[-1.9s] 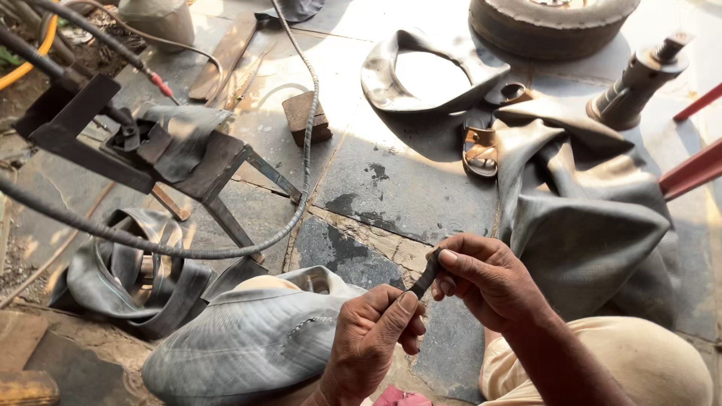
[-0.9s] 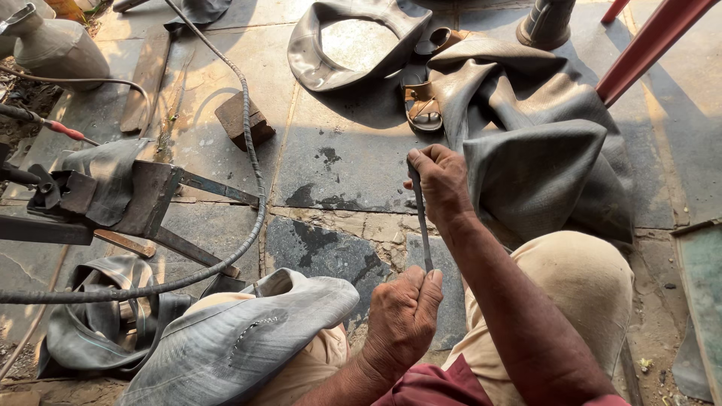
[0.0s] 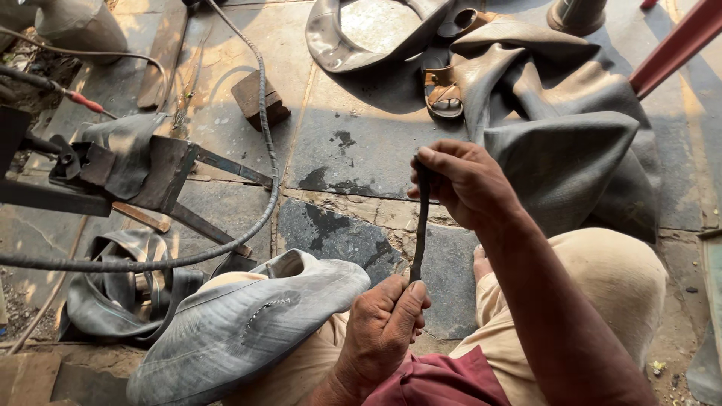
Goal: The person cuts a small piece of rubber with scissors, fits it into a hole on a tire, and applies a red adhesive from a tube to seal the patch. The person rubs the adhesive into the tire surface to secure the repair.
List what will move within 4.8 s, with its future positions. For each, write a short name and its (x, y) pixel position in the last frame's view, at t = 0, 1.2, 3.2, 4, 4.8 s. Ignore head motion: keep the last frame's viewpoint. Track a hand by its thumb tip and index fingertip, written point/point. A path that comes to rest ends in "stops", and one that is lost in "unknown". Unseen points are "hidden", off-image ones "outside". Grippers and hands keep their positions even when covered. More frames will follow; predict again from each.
black rubber strip: (422, 223) (436, 245) hidden (391, 207) hidden
light grey inner tube with a tear: (243, 327) (243, 327) (246, 251) (300, 224) (365, 176)
left hand: (420, 289)/(425, 312) (421, 371)/(393, 388) (238, 261)/(234, 287) (286, 194)/(274, 226) (315, 163)/(308, 178)
right hand: (429, 152)/(422, 161) (455, 123)/(452, 133) (320, 280)/(323, 286) (387, 181)/(381, 189) (388, 175)/(381, 180)

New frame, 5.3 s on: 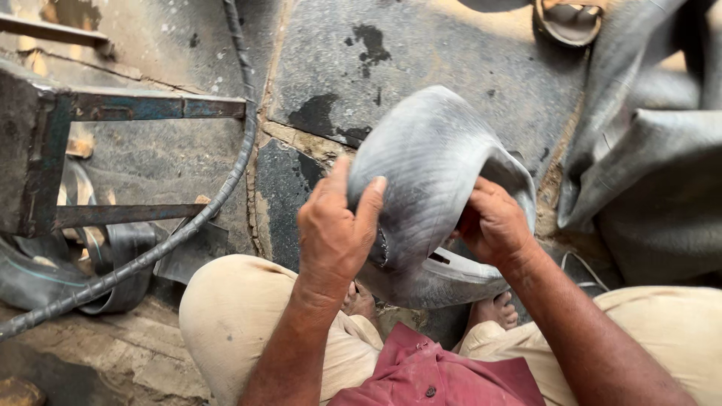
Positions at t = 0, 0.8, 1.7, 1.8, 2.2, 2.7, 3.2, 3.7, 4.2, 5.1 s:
black rubber strip: hidden hidden hidden hidden hidden (359, 405) outside outside outside (345, 400)
light grey inner tube with a tear: (434, 197) (411, 306) (424, 312) (420, 321) (335, 336) (305, 330) (292, 336) stops
left hand: (380, 175)/(345, 152) (366, 296)/(341, 331) (303, 301)/(305, 344) (294, 312)/(295, 359) (316, 377)/outside (312, 403)/outside outside outside (311, 396)/outside (306, 397)/outside
right hand: (461, 189)/(443, 183) (442, 234)/(422, 231) (393, 258)/(379, 252) (389, 261)/(372, 253) (390, 250)/(381, 234) outside/(367, 390) outside/(336, 403) outside/(330, 395) outside outside/(340, 393)

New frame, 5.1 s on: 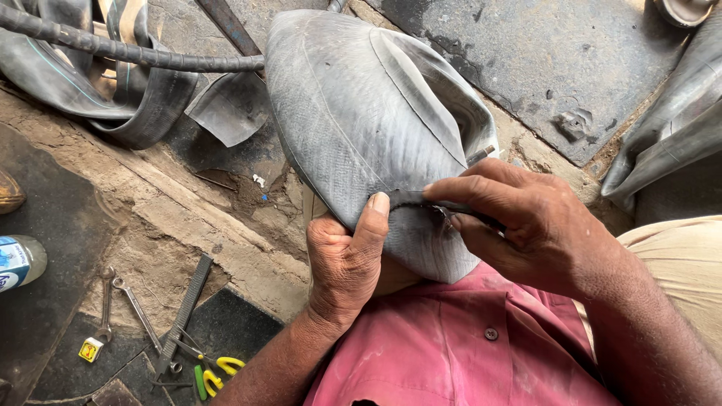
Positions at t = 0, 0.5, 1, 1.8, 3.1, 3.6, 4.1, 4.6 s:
black rubber strip: (434, 203) (411, 199) (438, 206) (417, 200) outside outside (644, 40) (569, 71)
light grey inner tube with a tear: (381, 141) (371, 140) (366, 134) (367, 134) (511, 61) (502, 57) (504, 69) (459, 94)
left hand: (383, 203)/(380, 248) (377, 201)/(376, 243) (371, 196)/(369, 242) (365, 193)/(361, 238) (663, 1)/(654, 43) outside (479, 42)/(451, 30) (558, 94)/(557, 104)
right hand: (461, 229)/(434, 191) (454, 239)/(425, 200) (456, 245)/(444, 204) (451, 253)/(422, 204) outside outside (657, 45)/(635, 49) (598, 62)/(576, 61)

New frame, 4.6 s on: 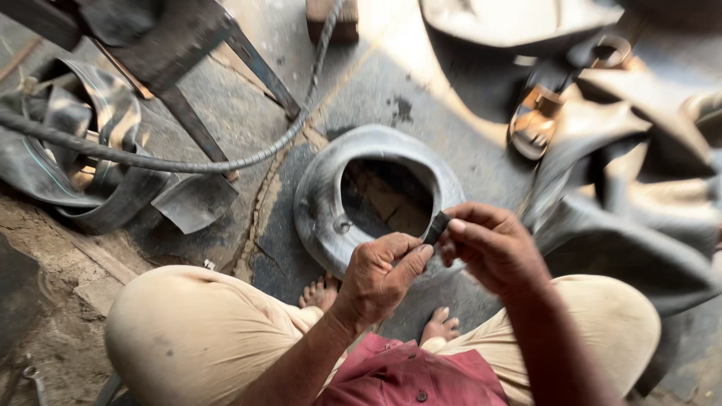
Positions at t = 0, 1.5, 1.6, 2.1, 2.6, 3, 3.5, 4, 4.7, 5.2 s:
black rubber strip: (437, 228) (383, 229) (382, 229) (390, 233) (397, 237) (449, 238) (470, 234) (454, 216) (493, 179) (451, 176)
left hand: (427, 251)/(430, 253) (387, 248)/(386, 241) (387, 247)/(394, 253) (395, 253)/(401, 260) (404, 256)/(399, 271) (429, 284)/(434, 285) (434, 335)/(416, 339) (424, 301)/(415, 306) (272, 356)/(274, 333) outside
right hand: (457, 223)/(443, 218) (398, 227)/(389, 218) (393, 230)/(386, 221) (398, 221)/(381, 229) (392, 197)/(385, 209) (501, 164)/(478, 168) (505, 110)/(490, 125) (488, 105)/(479, 119) (492, 142)/(481, 148) (474, 171)/(467, 168)

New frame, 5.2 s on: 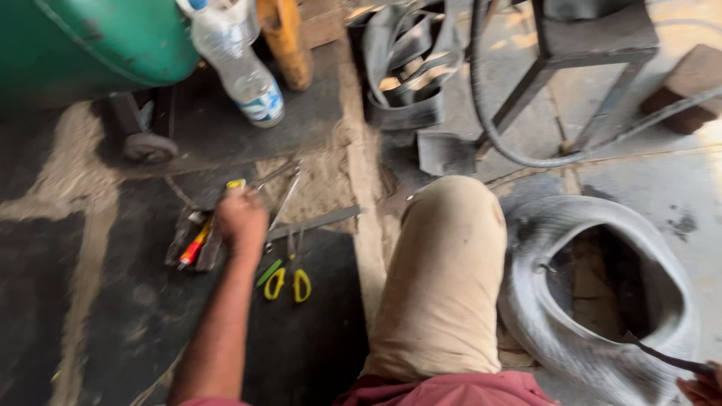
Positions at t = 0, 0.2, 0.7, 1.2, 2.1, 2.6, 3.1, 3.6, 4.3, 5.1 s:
black rubber strip: (671, 360) (614, 368) (605, 358) (611, 359) (583, 330) (609, 344) (609, 359) (600, 312) (589, 308) (617, 259)
red and yellow adhesive tube: (195, 245) (191, 237) (179, 218) (167, 197) (612, 328) (625, 381) (626, 404) outside (564, 387) (642, 400)
left hand: (264, 176)/(264, 174) (337, 181)/(333, 173) (464, 289)/(466, 275) (184, 195)/(174, 182) (611, 298)/(607, 294) (617, 318)/(622, 293) (597, 356)/(600, 351) (610, 313)/(619, 310) (602, 273)/(604, 275) (613, 306)/(619, 299)
right hand: (709, 379)/(695, 370) (638, 362)/(623, 359) (623, 355)/(613, 352) (635, 372)/(632, 365) (613, 362)/(592, 332) (666, 391)/(631, 358) outside/(633, 371) outside/(703, 396) (610, 381)/(576, 353) (677, 403)/(672, 381)

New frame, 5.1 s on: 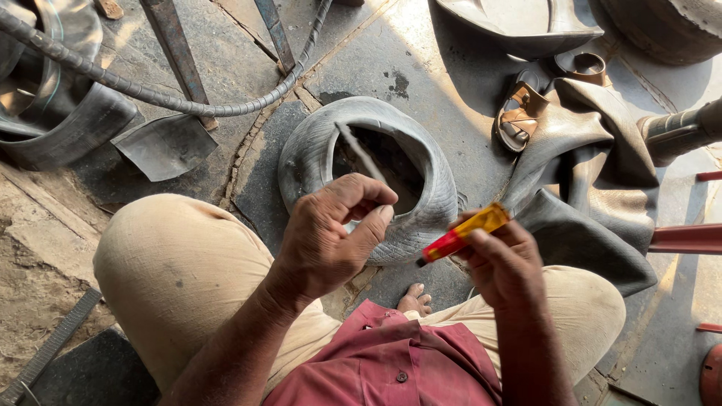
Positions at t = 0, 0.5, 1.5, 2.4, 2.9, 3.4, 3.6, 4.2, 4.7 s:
black rubber strip: (363, 160) (413, 218) hidden (415, 198) (408, 206) hidden hidden hidden (410, 217)
red and yellow adhesive tube: (464, 233) (498, 218) (483, 215) (476, 216) (476, 215) (475, 211) (475, 211) (471, 208) (485, 206)
left hand: (388, 211)/(390, 199) (401, 231)/(415, 214) (431, 244)/(425, 223) (427, 242)/(425, 218) (435, 244)/(420, 227) (429, 240)/(422, 215) (426, 230)/(412, 224) (409, 216)/(410, 215) (394, 200)/(405, 206)
right hand: (480, 232)/(469, 213) (540, 218)/(525, 196) (536, 212)/(509, 201) (525, 213)/(505, 205) (526, 212)/(502, 205) (524, 209)/(503, 207) (523, 209)/(501, 204) (526, 205)/(502, 200) (545, 206)/(525, 192)

